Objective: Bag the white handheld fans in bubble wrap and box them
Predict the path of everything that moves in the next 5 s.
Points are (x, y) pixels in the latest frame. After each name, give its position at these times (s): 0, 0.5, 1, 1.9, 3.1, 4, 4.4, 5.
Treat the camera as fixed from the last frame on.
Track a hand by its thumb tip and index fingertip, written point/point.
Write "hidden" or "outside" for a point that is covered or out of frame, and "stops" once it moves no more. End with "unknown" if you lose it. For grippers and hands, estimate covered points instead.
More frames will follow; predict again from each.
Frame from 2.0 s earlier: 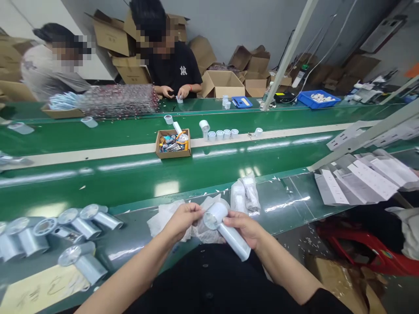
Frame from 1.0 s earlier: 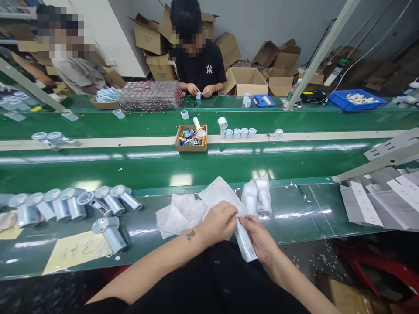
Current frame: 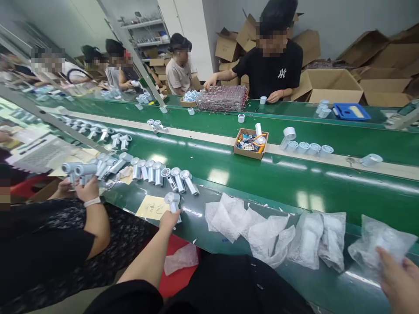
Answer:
white handheld fan: (385, 249) (363, 247) (363, 247) (363, 247) (363, 247) (363, 247) (363, 247) hidden
white handheld fan: (173, 204) (262, 226) (277, 235) (306, 253) (290, 261) (304, 261) (308, 271) (366, 245)
bubble wrap bag: (381, 247) (364, 248) (364, 248) (364, 248) (364, 248) (364, 248) (364, 248) hidden
bubble wrap bag: hidden hidden hidden (249, 207) (277, 218) (270, 215) (283, 232) (366, 243)
left hand: (179, 207)/(175, 210) (228, 220)/(226, 224) (227, 253)/(236, 240) (243, 190)/(240, 194) (271, 229)/(269, 232) (311, 264)/(300, 262) (305, 264)/(307, 270) (198, 180)/(191, 183)
right hand: (376, 246)/(378, 239) (258, 214)/(255, 219) unknown

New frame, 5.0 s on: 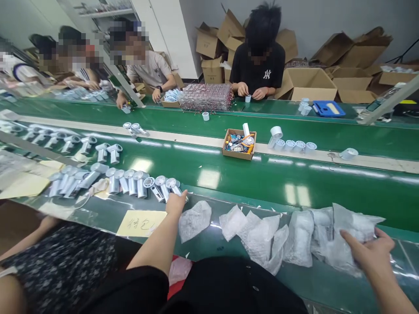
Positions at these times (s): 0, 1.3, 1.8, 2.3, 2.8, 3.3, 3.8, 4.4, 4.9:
white handheld fan: (175, 188) (250, 251) (283, 264) (303, 260) (332, 263) (301, 224) (284, 218) stops
white handheld fan: (163, 187) (163, 187) (163, 187) (163, 187) (163, 187) (163, 187) (167, 186) (344, 273) (311, 282)
bubble wrap bag: (194, 220) (232, 223) (271, 216) (286, 222) (336, 261) (300, 224) (284, 220) (289, 218) (289, 218)
bubble wrap bag: hidden hidden hidden hidden hidden (278, 252) (278, 252) (277, 255) (285, 245)
left hand: (187, 188)/(180, 193) (240, 237)/(238, 239) (256, 239)/(264, 238) (300, 262)/(306, 264) (312, 252)/(318, 260) (212, 201)/(212, 200) (180, 189)/(176, 195) (277, 276)/(275, 269) (287, 257)/(287, 261)
right hand: (337, 225)/(373, 227) (251, 254)/(240, 236) (284, 253)/(277, 238) (302, 244)/(301, 238) (365, 276)/(365, 287) (297, 231)/(302, 220) (283, 226)/(293, 219) (347, 263)/(336, 252) (323, 277)/(303, 262)

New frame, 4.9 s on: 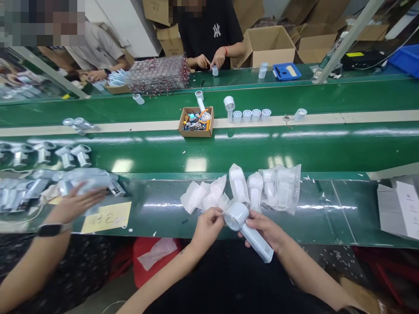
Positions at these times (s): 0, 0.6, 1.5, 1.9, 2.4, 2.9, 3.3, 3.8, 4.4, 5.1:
white handheld fan: (249, 231) (252, 237) (238, 228) (239, 236) (241, 236) (239, 240) (241, 211) (252, 182) (255, 175) (255, 175)
white handheld fan: hidden (143, 196) (143, 196) (143, 196) (143, 196) (143, 196) (143, 196) (150, 196) (199, 210) (208, 233)
bubble wrap bag: (226, 208) (230, 201) (223, 201) (225, 208) (233, 212) (241, 244) (241, 212) (252, 181) (255, 174) (255, 174)
left hand: (224, 217)/(225, 220) (222, 225)/(230, 223) (217, 207)/(215, 203) (213, 222)/(217, 220) (221, 217)/(223, 215) (220, 239)/(223, 241) (226, 249)/(239, 252) (153, 201)/(150, 210) (180, 195)/(179, 197) (180, 221)/(187, 221)
right hand: (245, 225)/(238, 218) (243, 224)/(241, 213) (231, 217)/(231, 220) (226, 221)/(233, 216) (232, 222)/(239, 228) (255, 265)/(269, 280) (243, 216)/(242, 202) (231, 188)/(240, 183) (193, 203)/(197, 201) (195, 222)/(206, 204)

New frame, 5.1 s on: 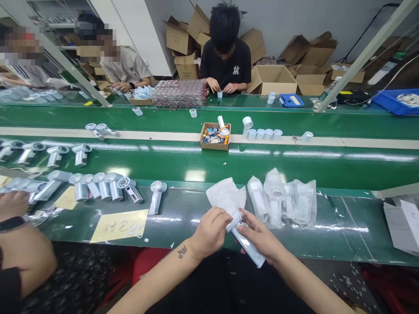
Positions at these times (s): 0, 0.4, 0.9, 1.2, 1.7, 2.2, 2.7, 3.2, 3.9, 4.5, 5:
white handheld fan: (245, 238) (262, 232) (275, 241) (304, 254) (295, 188) (292, 190) stops
white handheld fan: (156, 196) (156, 196) (156, 196) (156, 196) (158, 189) (154, 190) (231, 204) (278, 223) (268, 240) (262, 233) (241, 236)
bubble wrap bag: (226, 197) (245, 204) (252, 217) (302, 254) (295, 187) (292, 191) stops
bubble wrap bag: hidden hidden hidden (225, 205) (225, 205) (225, 205) (225, 205) (229, 211) (242, 231) (212, 208) (218, 211)
left hand: (225, 223)/(231, 223) (241, 217)/(242, 221) (262, 236)/(264, 237) (304, 260)/(318, 266) (168, 188)/(153, 191) (162, 192)/(159, 199) (236, 206)/(236, 210) (232, 218)/(233, 219) (250, 224)/(245, 228) (206, 202)/(202, 202) (219, 224)/(224, 228)
right hand: (237, 225)/(239, 210) (261, 219)/(261, 219) (277, 231)/(285, 238) (310, 223)/(296, 233) (293, 191)/(307, 180) (268, 181)/(273, 178) (263, 206)/(265, 204) (278, 214)/(270, 211) (272, 236)/(256, 227) (259, 224)/(256, 222) (239, 231)/(234, 222)

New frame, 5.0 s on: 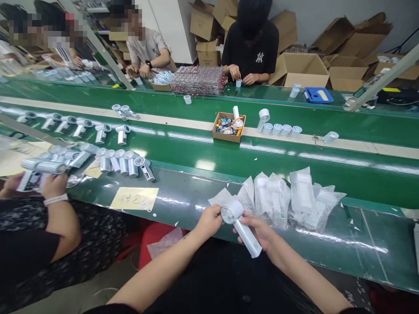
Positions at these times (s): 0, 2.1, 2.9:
white handheld fan: (241, 227) (221, 196) (231, 195)
white handheld fan: (145, 167) (156, 165) (276, 248)
bubble wrap bag: (222, 200) (220, 198) (230, 196)
bubble wrap bag: (246, 195) (246, 195) (257, 200)
left hand: (221, 212)/(226, 216) (163, 172)/(163, 177) (250, 209)/(251, 215)
right hand: (240, 221)/(235, 213) (220, 196)/(228, 189) (284, 242)/(271, 226)

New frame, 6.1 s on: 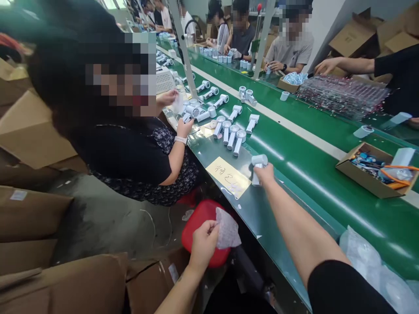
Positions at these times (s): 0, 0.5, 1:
white handheld fan: (259, 167) outside hidden
bubble wrap bag: (227, 229) (307, 267) hidden
left hand: (219, 225)/(221, 229) (296, 262)/(296, 268) unknown
right hand: (249, 168)/(260, 161) outside/(303, 293) unknown

